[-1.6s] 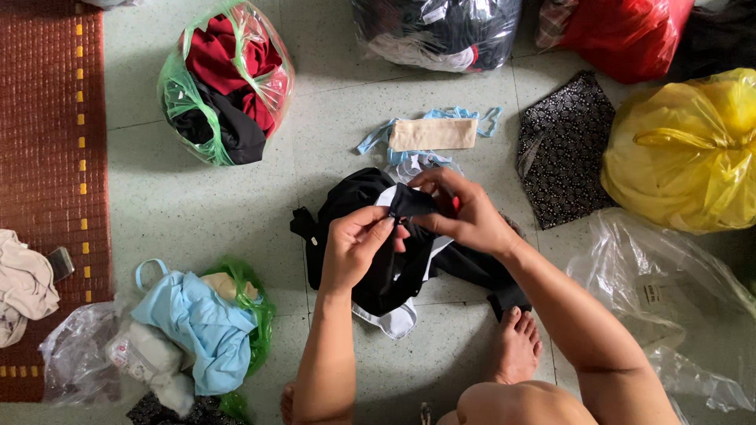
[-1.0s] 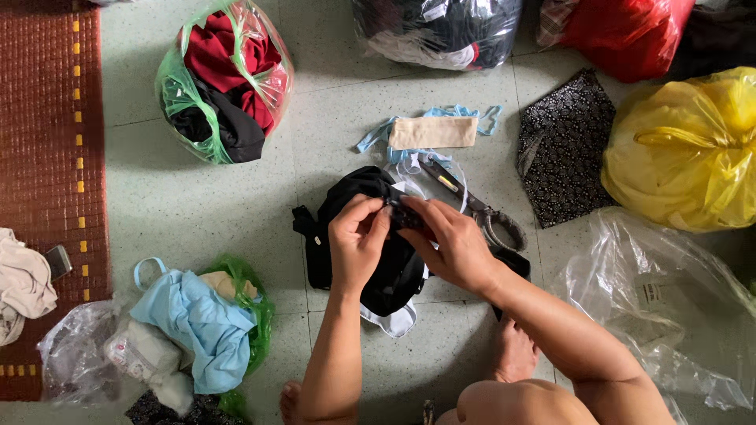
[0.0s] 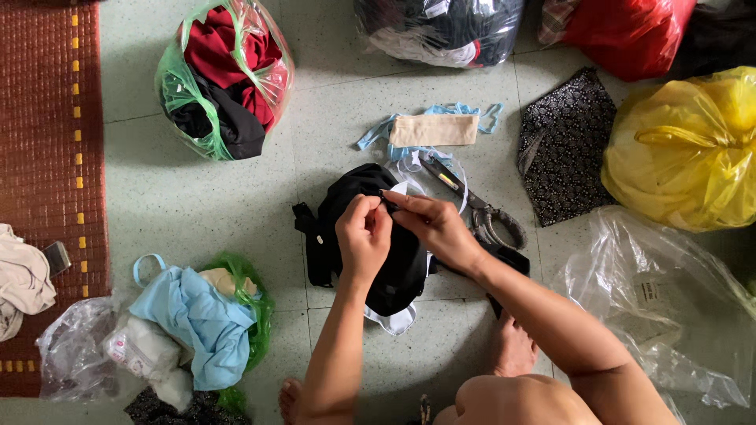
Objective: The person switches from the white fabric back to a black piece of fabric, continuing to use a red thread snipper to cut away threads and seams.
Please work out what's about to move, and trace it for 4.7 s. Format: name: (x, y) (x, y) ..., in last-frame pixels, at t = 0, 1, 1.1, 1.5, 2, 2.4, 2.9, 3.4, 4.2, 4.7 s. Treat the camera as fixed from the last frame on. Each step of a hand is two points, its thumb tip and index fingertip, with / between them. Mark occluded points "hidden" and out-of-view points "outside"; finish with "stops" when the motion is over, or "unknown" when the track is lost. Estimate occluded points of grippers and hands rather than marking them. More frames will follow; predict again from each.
black garment with white lining: (393, 250) (393, 254) (395, 256) (391, 259) (345, 258) (322, 263) (351, 253) (360, 254) (347, 217) (350, 207)
red thread snipper: hidden (429, 216) (430, 215) (448, 232) (395, 267) (378, 291) (390, 192) (396, 250) (597, 37) hidden
left hand: (381, 204)/(383, 213) (395, 203)/(397, 212) (406, 209)/(398, 207) (405, 221)/(400, 229) (368, 252)/(364, 260) (341, 296)/(327, 304) (330, 217)/(330, 240) (359, 266)/(356, 276) (198, 130)/(210, 133) (143, 158)/(165, 167)
right hand: (393, 216)/(382, 195) (412, 215)/(404, 205) (414, 214)/(413, 209) (419, 240)/(429, 227) (371, 278)/(385, 257) (344, 304)/(378, 292) (359, 222)/(350, 195) (369, 270)/(381, 272) (546, 30)/(546, 44) (515, 305)/(527, 305)

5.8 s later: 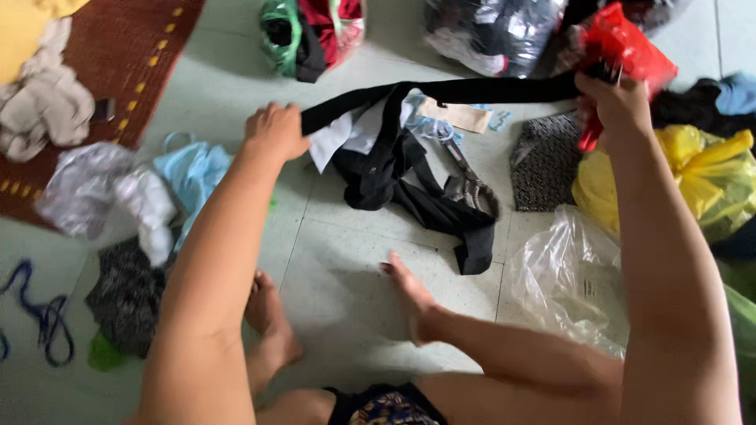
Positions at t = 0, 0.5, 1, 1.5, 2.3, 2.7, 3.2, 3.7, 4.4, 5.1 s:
black garment with white lining: (396, 153) (396, 159) (387, 150) (372, 137) (358, 163) (359, 169) (356, 175) (374, 174) (382, 117) (379, 132)
red thread snipper: (614, 74) (540, 189) (491, 185) (431, 129) (405, 142) (391, 148) (380, 182) hidden hidden hidden
left hand: (311, 139)/(292, 117) (364, 109)/(352, 90) (385, 125)/(393, 110) (338, 142)/(353, 149) (327, 104)/(319, 129) (348, 130)/(350, 131) (331, 119)/(336, 110) (351, 143)/(336, 149) (357, 120)/(335, 132) (353, 124)/(360, 133)
right hand: (575, 77)/(589, 90) (519, 166)/(528, 171) (478, 167)/(483, 164) (397, 131)/(388, 113) (384, 149)/(384, 142) (361, 147)/(360, 147) (367, 151)/(374, 120) (353, 197)/(335, 169) (384, 182)/(374, 172) (355, 197)/(353, 198)

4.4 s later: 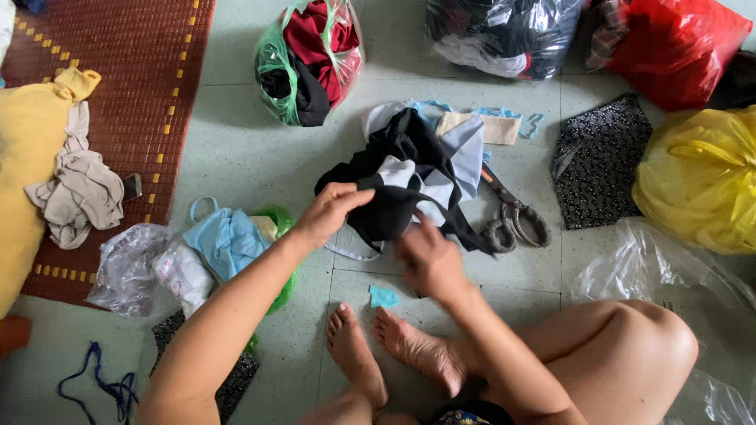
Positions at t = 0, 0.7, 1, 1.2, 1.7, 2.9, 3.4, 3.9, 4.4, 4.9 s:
black garment with white lining: (399, 183) (399, 193) (396, 191) (396, 195) (397, 192) (390, 191) (389, 202) (388, 198) (392, 202) (398, 205)
red thread snipper: hidden hidden (430, 224) (443, 211) hidden hidden hidden hidden (400, 174) hidden
left hand: (372, 192)/(350, 211) (370, 190)/(379, 197) (382, 251)/(384, 231) (374, 226)/(373, 214) (370, 211)/(370, 210) (385, 185)/(383, 190) (383, 175)/(381, 182) (391, 170)/(385, 174) (391, 167)/(389, 170) (400, 172)/(397, 173)
right hand: (413, 251)/(400, 245) (384, 285)/(382, 286) (395, 238)/(392, 179) (405, 216)/(406, 198) (409, 229)/(412, 197) (395, 196)/(386, 171) (395, 177)/(386, 153) (397, 180)/(386, 154) (395, 176)/(388, 149) (406, 177)/(402, 145)

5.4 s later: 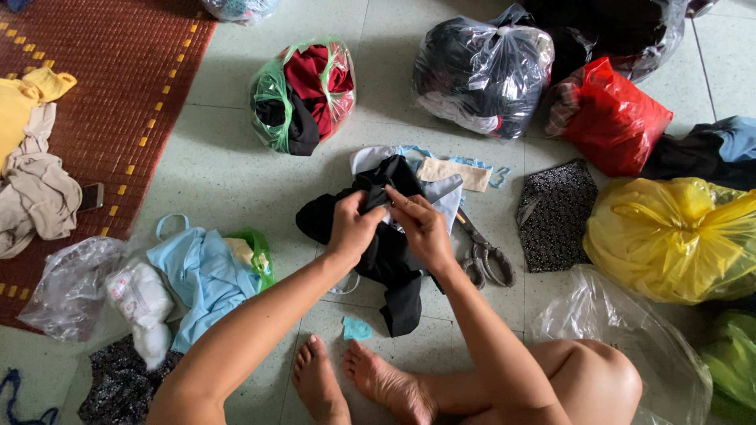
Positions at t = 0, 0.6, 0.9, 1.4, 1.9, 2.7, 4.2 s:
red thread snipper: hidden (401, 215) (396, 219) (408, 222) (432, 232) (410, 218) hidden
left hand: (382, 210)/(380, 208) (390, 211)/(382, 219) (382, 218)/(378, 219) (384, 207)/(382, 214) (370, 218)/(388, 209) (383, 211)/(379, 200) (421, 300)/(425, 310)
right hand: (393, 211)/(390, 189) (393, 220)/(392, 188) (393, 221)/(386, 202) (393, 224)/(404, 192) (409, 236)/(407, 230) (386, 229)/(398, 233) (410, 231)/(409, 212)

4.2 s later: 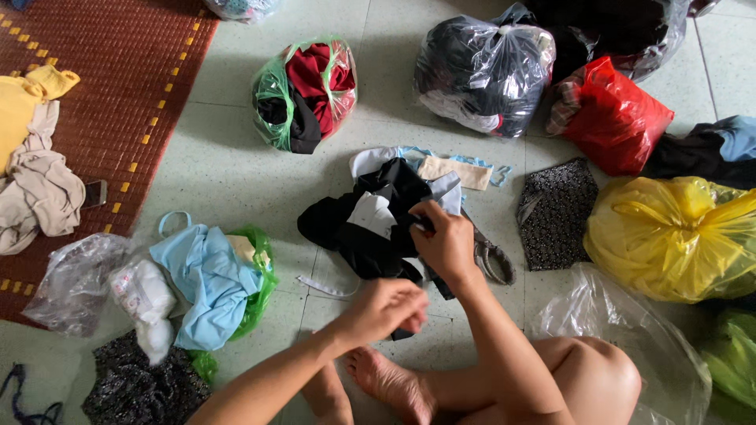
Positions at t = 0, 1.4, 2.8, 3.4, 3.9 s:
black garment with white lining: (378, 230) (384, 247) (399, 261) (393, 230) (426, 217)
red thread snipper: hidden (432, 261) (463, 184) (428, 129) (486, 171)
left hand: (424, 297)/(427, 307) (373, 231)/(367, 222) (395, 171)/(390, 164) (392, 152)/(388, 147) (445, 149)/(439, 149)
right hand: (413, 229)/(412, 210) (404, 251)/(402, 242) (452, 207)/(460, 183) (414, 148)/(415, 139) (471, 181)/(476, 182)

